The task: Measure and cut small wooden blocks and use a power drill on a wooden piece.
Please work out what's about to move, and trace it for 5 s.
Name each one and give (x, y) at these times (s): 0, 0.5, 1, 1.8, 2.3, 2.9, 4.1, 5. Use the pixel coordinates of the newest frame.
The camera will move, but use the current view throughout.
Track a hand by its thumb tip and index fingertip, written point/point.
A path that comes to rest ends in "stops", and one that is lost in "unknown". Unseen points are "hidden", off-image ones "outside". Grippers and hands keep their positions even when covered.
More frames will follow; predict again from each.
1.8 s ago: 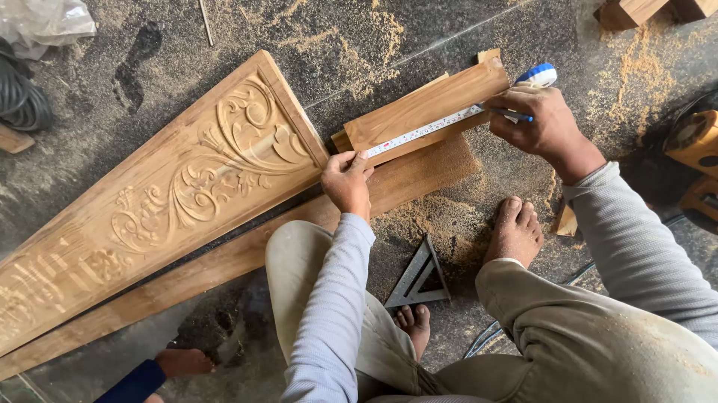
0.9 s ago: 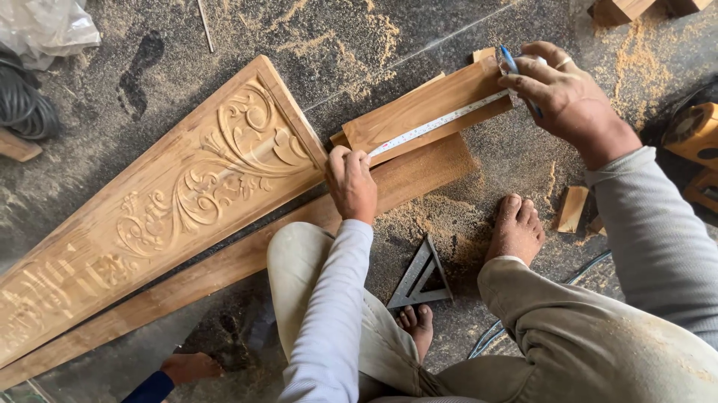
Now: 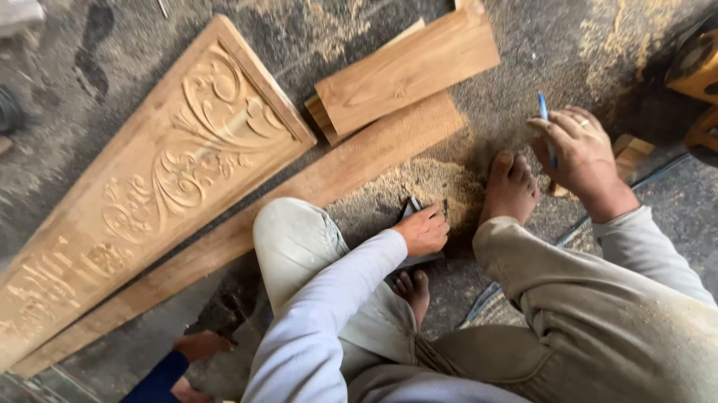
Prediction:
blue pen: (546, 123) (551, 117) (568, 155) (555, 162) stops
metal triangle square: (417, 229) (449, 86) (441, 83) (444, 84) (440, 75) (433, 82) (430, 82) (424, 81)
yellow circular saw: (696, 84) (696, 84) (696, 84) (696, 84) outside (662, 46) (556, 72) (543, 19)
stack of short wide boards: (406, 72) (406, 72) (422, 72) (423, 75) (414, 70) (407, 77) (401, 77) (398, 87)
left hand: (436, 239)/(432, 236) (400, 54)/(403, 53) (416, 123)/(390, 42) (416, 123)/(394, 42) (414, 114)/(385, 38) stops
right hand: (533, 139)/(532, 122) (549, 140)/(540, 118) (571, 187)/(551, 166) (510, 171)/(520, 168) (502, 173)/(506, 167) (542, 158)/(544, 138) (556, 119)/(562, 114) (543, 56)/(551, 51)

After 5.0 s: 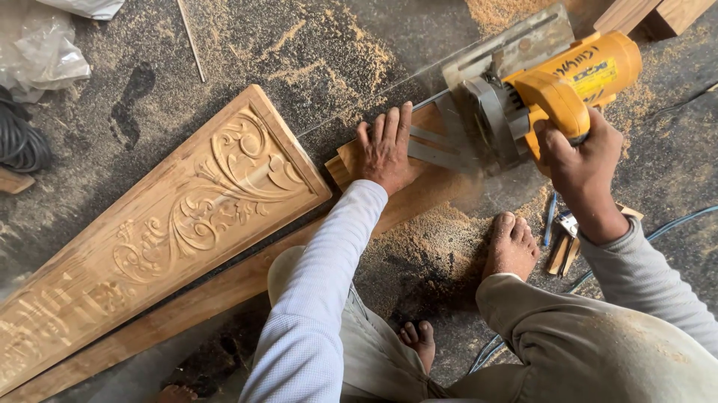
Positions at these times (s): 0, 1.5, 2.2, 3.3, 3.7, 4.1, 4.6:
metal triangle square: (438, 137) (442, 274) stops
yellow circular saw: (546, 95) outside outside stops
stack of short wide boards: (413, 140) (420, 123) (393, 122) (403, 121) (394, 122) (396, 120) (413, 128)
small wooden offcut: hidden (461, 77) (461, 77) (555, 239) (595, 241) (601, 208) (641, 390)
small striped wood scrap: (628, 215) (628, 215) (628, 215) (628, 215) (628, 215) (634, 202) outside
thin wood scraps: (563, 254) (563, 254) (563, 254) (582, 237) (589, 231) (581, 267) (596, 283)
left hand: (422, 164)/(404, 102) (438, 213)/(441, 196) (385, 166)/(377, 92) (395, 160)/(391, 87) (387, 163)/(379, 90) (390, 160)/(381, 89) (404, 168)/(400, 95)
right hand: (546, 124)/(553, 119) (512, 234)/(513, 208) (504, 222)/(506, 202) (551, 253)/(588, 244) (580, 249)/(622, 241) (518, 212)/(530, 194) (511, 226)/(511, 202)

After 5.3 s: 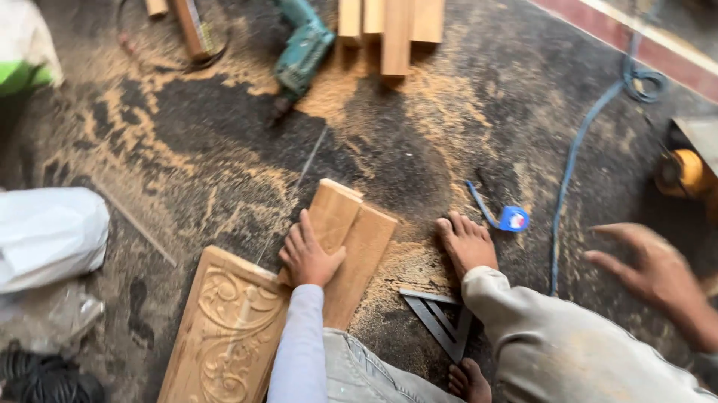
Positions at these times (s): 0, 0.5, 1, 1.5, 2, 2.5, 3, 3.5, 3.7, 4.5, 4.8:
stack of short wide boards: (329, 222) (325, 228) (327, 230) (321, 218) (304, 238) (296, 233) (292, 209) (283, 222) stops
pair of pale wooden blocks: (361, 20) (361, 20) outside (403, 114) (417, 125) (436, 133) (386, 214) (375, 224) (359, 214) (400, 241) (369, 228)
left hand: (344, 250)/(300, 209) (339, 250)/(293, 220) (339, 252)/(293, 221) (338, 239)/(290, 209) (343, 206)/(336, 183) (342, 213)/(336, 183) (258, 214)/(249, 200) (375, 255)/(350, 220) (366, 243)/(337, 219) (398, 264)/(365, 240) (369, 252)/(331, 231)
right hand: (457, 239)/(443, 220) (423, 140)/(429, 119) (326, 25)/outside (420, 162)/(410, 116) (439, 157)/(426, 139) (457, 161)/(440, 152) (418, 223)/(395, 193) (400, 213)/(365, 203) (411, 211)/(406, 171) (412, 189)/(410, 172) (411, 198)/(406, 183)

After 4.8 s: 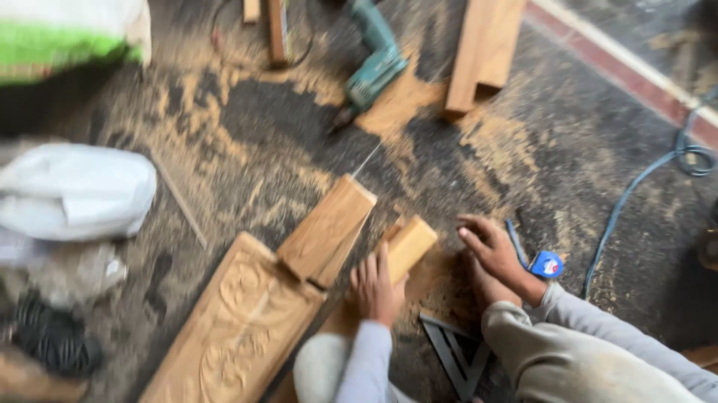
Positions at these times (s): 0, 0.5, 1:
left hand: (406, 274)/(378, 243) (379, 303)/(334, 307) (380, 301)/(347, 294)
right hand: (462, 233)/(460, 218) (436, 243)/(429, 224) (434, 241)/(427, 222)

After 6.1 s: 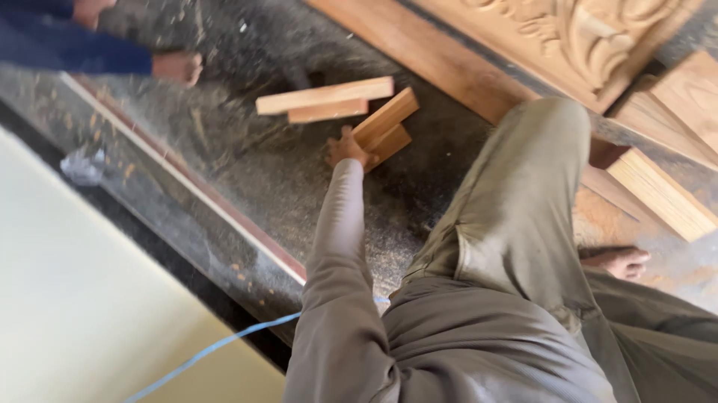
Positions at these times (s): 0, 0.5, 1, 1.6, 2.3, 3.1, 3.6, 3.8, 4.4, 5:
blue and white tape measure: hidden hidden (679, 355) (679, 355) (666, 364) (654, 373) (686, 295) (715, 301) (711, 294) (696, 296)
narrow wooden block: (381, 121) (393, 145) (717, 220) (717, 228) (642, 261) (662, 279) (671, 272) stops
left hand: (377, 159)/(351, 131) (369, 178)/(351, 169) (628, 194)/(648, 175) (626, 180)/(629, 169) (565, 222)/(579, 211) (615, 271)/(625, 258) (631, 258)/(635, 251) (607, 180)/(610, 178) (599, 185)/(598, 176) (584, 192)/(580, 179)

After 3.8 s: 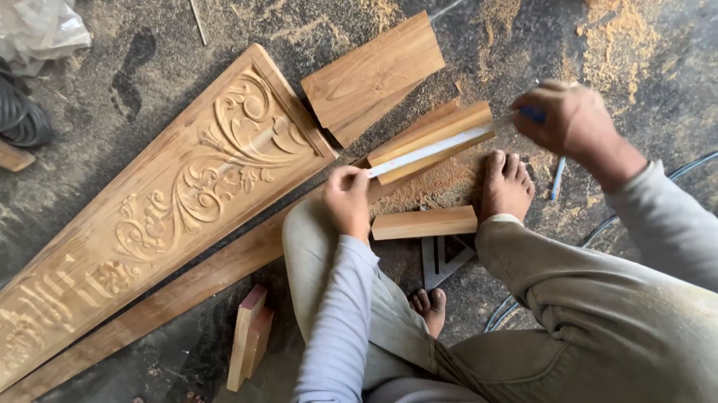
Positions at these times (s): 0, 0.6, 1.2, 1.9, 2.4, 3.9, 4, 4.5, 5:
blue and white tape measure: (532, 113) (529, 102) (532, 108) (587, 130) hidden (596, 139) stops
pair of pale wooden blocks: (431, 142) (431, 142) (431, 142) (431, 142) (447, 133) (430, 125) (432, 121) (435, 130) (434, 128)
narrow wooden block: (424, 223) (424, 223) (424, 223) (424, 223) (424, 223) (426, 211) (426, 213) (492, 193) outside
left hand: (362, 172)/(360, 171) (372, 169)/(363, 166) (376, 180)/(365, 174) (293, 190)/(312, 150) (440, 172)/(421, 118) (418, 152)/(412, 103) stops
right hand: (515, 116)/(516, 112) (508, 104)/(516, 101) (513, 111)/(520, 110) (595, 110)/(616, 73) (545, 128)/(556, 111) (453, 215)/(430, 195) (455, 210)/(432, 195) (504, 188)/(476, 182) (625, 79)/(625, 65)

